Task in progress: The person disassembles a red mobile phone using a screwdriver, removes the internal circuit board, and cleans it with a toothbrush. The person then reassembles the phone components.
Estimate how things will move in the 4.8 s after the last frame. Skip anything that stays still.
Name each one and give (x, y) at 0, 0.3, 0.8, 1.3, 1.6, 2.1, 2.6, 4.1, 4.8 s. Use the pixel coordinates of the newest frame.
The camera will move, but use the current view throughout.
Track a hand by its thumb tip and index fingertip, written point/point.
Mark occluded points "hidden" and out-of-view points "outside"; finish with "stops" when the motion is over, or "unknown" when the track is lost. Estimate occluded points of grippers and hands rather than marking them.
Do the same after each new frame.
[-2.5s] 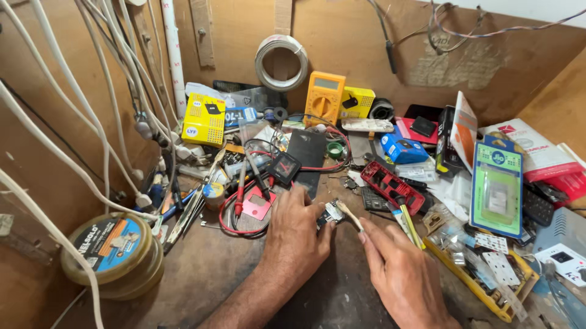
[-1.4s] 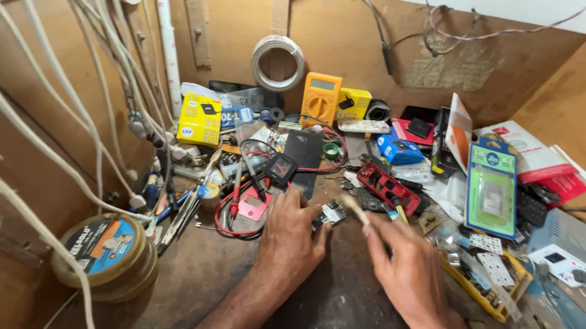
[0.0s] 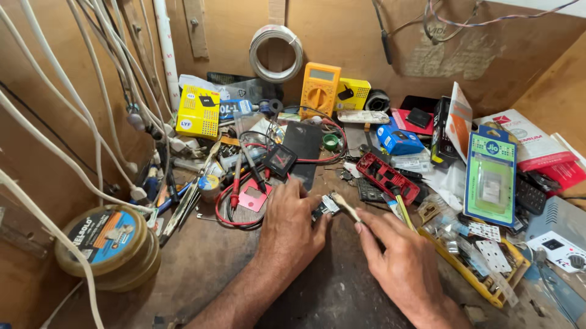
toothbrush with green grip: (357, 218) (364, 208) (362, 210) (357, 212) (359, 216) (360, 216) (363, 210) (361, 212) (348, 205)
right hand: (360, 228)/(361, 211) (366, 215)/(367, 205) (364, 218)/(365, 207) (362, 221)/(362, 206) (362, 222)/(364, 208) (363, 223)/(364, 208) (366, 216)/(368, 207) (363, 218)/(365, 204) (350, 208)/(351, 196)

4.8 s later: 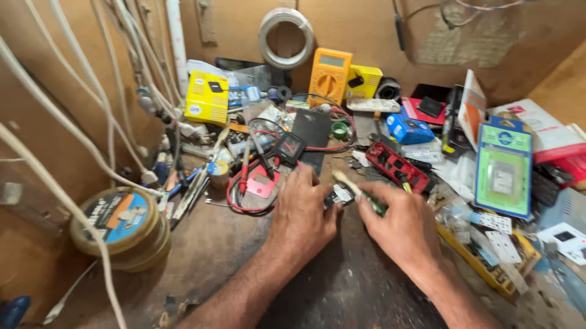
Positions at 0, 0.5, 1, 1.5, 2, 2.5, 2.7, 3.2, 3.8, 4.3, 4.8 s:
phone circuit board: (339, 196) (340, 196) (334, 192) (328, 182) (326, 184) (321, 178) (325, 181) (325, 182) (325, 185) (323, 182) (321, 182)
toothbrush with green grip: (359, 193) (385, 182) (386, 184) (384, 184) (362, 195) (346, 202) (359, 194) (351, 204) (350, 195) (363, 196) (364, 199)
left hand: (337, 210)/(333, 190) (339, 210)/(332, 183) (337, 205)/(329, 180) (331, 184)/(331, 176) (314, 173)/(328, 173) (314, 172)/(323, 179) (314, 173)/(324, 177) (315, 175)/(324, 179) (318, 177)/(326, 182) (314, 174)/(322, 179) (312, 175)/(322, 177)
right hand: (361, 197)/(362, 184) (384, 189)/(388, 179) (383, 191)/(388, 182) (381, 191)/(385, 185) (363, 202)/(365, 190) (345, 210)/(348, 193) (359, 200)/(361, 189) (352, 212)/(354, 194) (350, 203)/(352, 187) (364, 205)/(364, 191) (362, 205)/(364, 190)

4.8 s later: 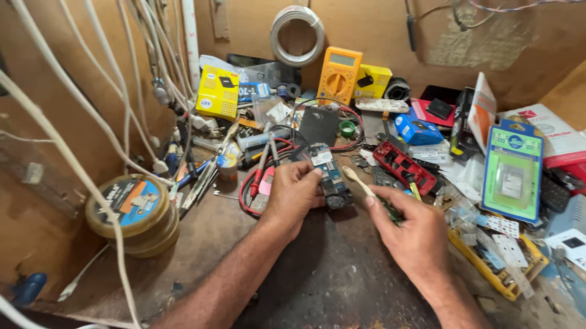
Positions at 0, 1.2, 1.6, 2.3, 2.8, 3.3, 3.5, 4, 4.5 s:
phone circuit board: (330, 176) (324, 173) (313, 166) (312, 167) (322, 171) (330, 175) (331, 175) (329, 182) (356, 185)
toothbrush with green grip: (372, 195) (371, 191) (366, 195) (370, 192) (343, 179) (344, 184) (341, 183) (386, 170) (390, 175)
left hand: (321, 169)/(330, 171) (315, 166)/(323, 171) (302, 161)/(312, 165) (304, 162)/(313, 165) (314, 164)/(324, 167) (321, 169)/(332, 169) (321, 168)/(331, 172) (335, 166)/(339, 167) (357, 197)/(354, 164)
right hand: (370, 200)/(372, 185) (373, 199)/(375, 189) (367, 202)/(368, 190) (369, 199)/(370, 189) (346, 190)/(342, 167) (342, 196)/(338, 171) (342, 196)/(339, 172) (386, 177)/(384, 169) (387, 182)/(386, 174)

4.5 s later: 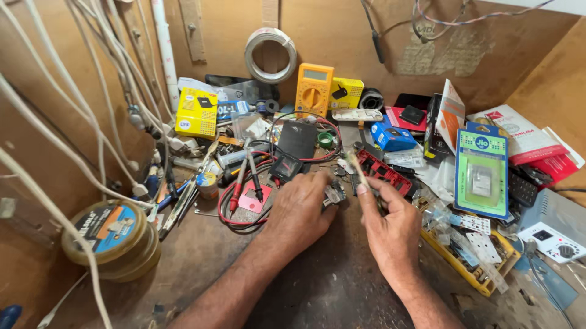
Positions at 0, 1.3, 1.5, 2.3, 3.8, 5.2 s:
toothbrush with green grip: (364, 183) (362, 207) (363, 208) (364, 211) (361, 186) (351, 199)
left hand: (335, 206)/(328, 175) (327, 212)/(325, 197) (326, 210)/(326, 196) (324, 216)/(322, 184) (320, 210)/(319, 180) (311, 211)/(320, 178)
right hand: (361, 190)/(361, 182) (359, 212)/(358, 195) (359, 215)/(358, 198) (362, 218)/(362, 202) (353, 196)/(351, 193) (341, 209)/(337, 207)

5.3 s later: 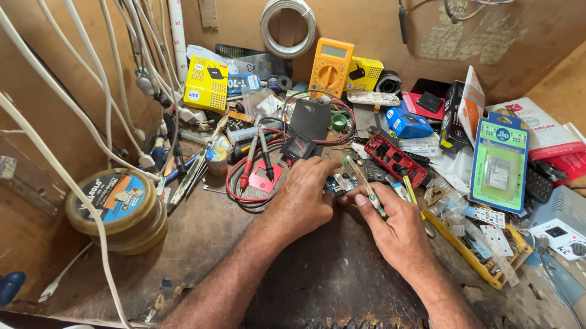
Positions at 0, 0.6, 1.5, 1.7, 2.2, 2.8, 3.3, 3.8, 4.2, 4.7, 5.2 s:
phone circuit board: (339, 185) (339, 185) (341, 188) (339, 187) (339, 188) (339, 187) (341, 184) (345, 182) (332, 193) (330, 200) (330, 200)
toothbrush with green grip: (368, 186) (384, 184) (375, 200) (365, 197) (366, 198) (380, 187) (389, 186) (392, 184) (390, 182) (375, 166) (378, 159)
left hand: (326, 196)/(336, 164) (334, 198)/(335, 165) (331, 196)/(334, 169) (333, 194)/(335, 170) (335, 191)/(336, 169) (333, 197)/(336, 171) (341, 196)/(336, 169) (341, 189)/(336, 175) (347, 187)/(342, 176) (349, 198)/(345, 185) (344, 200)/(341, 184)
right hand: (358, 196)/(354, 194) (388, 189)/(386, 178) (373, 203)/(370, 190) (366, 204)/(360, 185) (366, 204)/(361, 187) (380, 194)/(379, 182) (388, 191)/(392, 182) (384, 189)/(397, 183) (379, 191)/(394, 190) (362, 185)/(360, 177) (366, 173)/(364, 179)

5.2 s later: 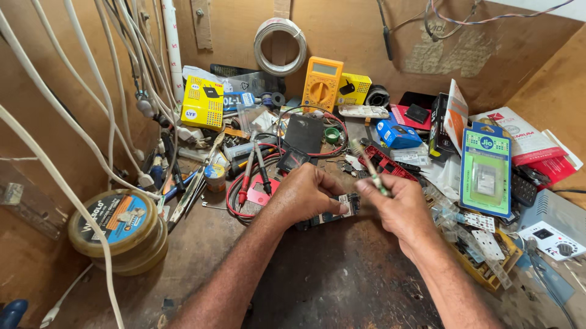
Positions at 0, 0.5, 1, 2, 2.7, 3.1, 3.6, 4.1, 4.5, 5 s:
toothbrush with green grip: (372, 171) (360, 202) (379, 185) (376, 200) (366, 194) (361, 193) (364, 191) (360, 196) (358, 196) (362, 191)
left hand: (342, 212)/(338, 196) (340, 207)/(331, 198) (338, 206)/(329, 197) (334, 202)/(330, 191) (337, 197)/(333, 191) (338, 195)/(336, 188) (338, 197)/(335, 190) (336, 194)/(336, 187) stops
right hand: (361, 185)/(360, 191) (359, 209)/(355, 190) (376, 186)/(378, 169) (374, 202)/(372, 183) (365, 204)/(364, 184) (361, 205)/(358, 184) (363, 200)/(361, 179) (359, 207)/(356, 185) (357, 206)/(354, 185) (362, 200)/(358, 181)

